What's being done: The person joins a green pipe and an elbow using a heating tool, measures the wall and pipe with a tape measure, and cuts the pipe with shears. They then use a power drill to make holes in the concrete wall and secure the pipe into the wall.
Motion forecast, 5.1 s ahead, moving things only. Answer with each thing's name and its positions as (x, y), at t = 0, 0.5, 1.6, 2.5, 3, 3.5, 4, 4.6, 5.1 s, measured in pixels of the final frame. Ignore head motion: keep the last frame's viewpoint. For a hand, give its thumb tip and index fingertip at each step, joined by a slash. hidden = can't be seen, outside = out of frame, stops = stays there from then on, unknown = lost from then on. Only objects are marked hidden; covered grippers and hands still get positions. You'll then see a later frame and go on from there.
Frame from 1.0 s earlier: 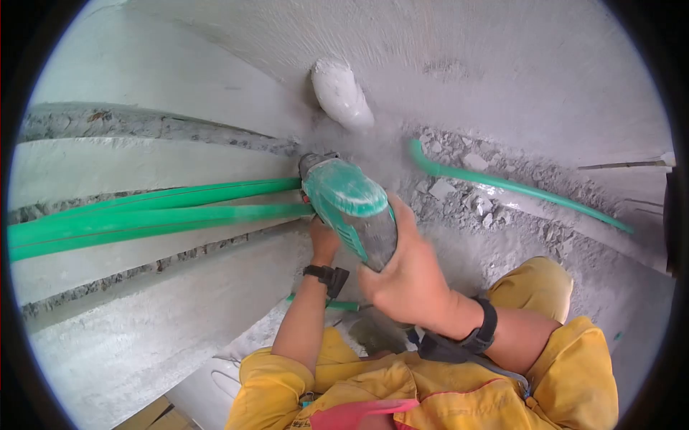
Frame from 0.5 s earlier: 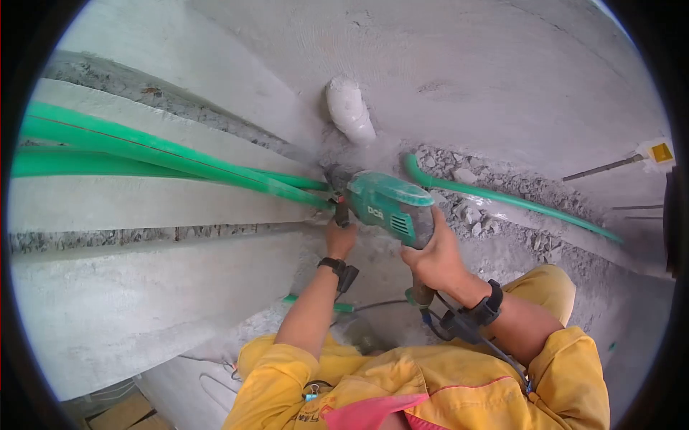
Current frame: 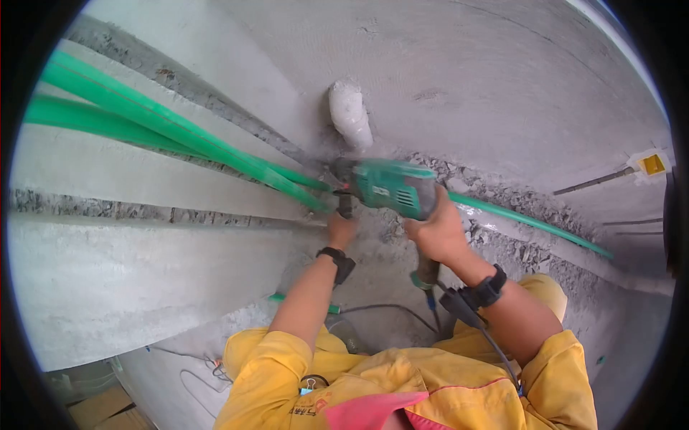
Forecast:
green DCA hammer drill: (390, 189) (461, 248) (476, 226) (377, 159) (394, 214) (407, 190) (371, 134) (421, 226) (414, 231)
left hand: (353, 218)/(345, 216) (355, 171)/(341, 159) (416, 218)/(427, 225) (338, 179)/(365, 189) (342, 193)/(365, 201) (352, 188)/(378, 199) (339, 171)/(363, 184) (356, 197)/(356, 223) (359, 195)/(349, 216)
right hand: (412, 220)/(435, 185) (478, 298)/(503, 242) (504, 265)/(505, 239) (379, 178)/(393, 146) (414, 259)/(428, 223) (424, 223)/(441, 186) (362, 130)/(382, 126) (433, 260)/(441, 249) (421, 262)/(431, 254)

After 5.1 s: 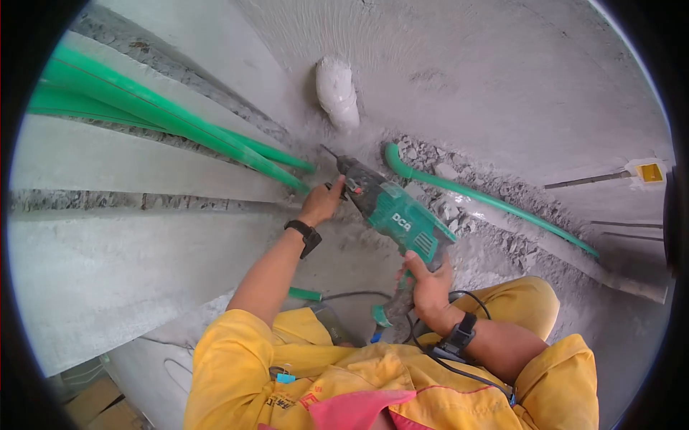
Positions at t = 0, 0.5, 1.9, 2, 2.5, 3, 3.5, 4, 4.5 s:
green DCA hammer drill: (402, 218) (384, 186) (378, 168) (375, 182) (359, 210) (385, 190) (351, 211) (339, 201) (370, 170)
left hand: (344, 178)/(332, 199) (321, 166)/(308, 185) (334, 189)/(323, 191) (330, 195)/(322, 193) (318, 193)/(314, 191) (333, 185)/(324, 186) (315, 195)/(310, 187) (325, 197)/(322, 187) (330, 180)/(329, 183)
right hand: (409, 252)/(420, 244) (400, 211)/(405, 207) (404, 186)/(414, 172) (396, 208)/(407, 189) (380, 244)/(401, 222) (410, 225)/(417, 207) (373, 242)/(397, 206) (361, 229)/(387, 181) (402, 198)/(421, 162)

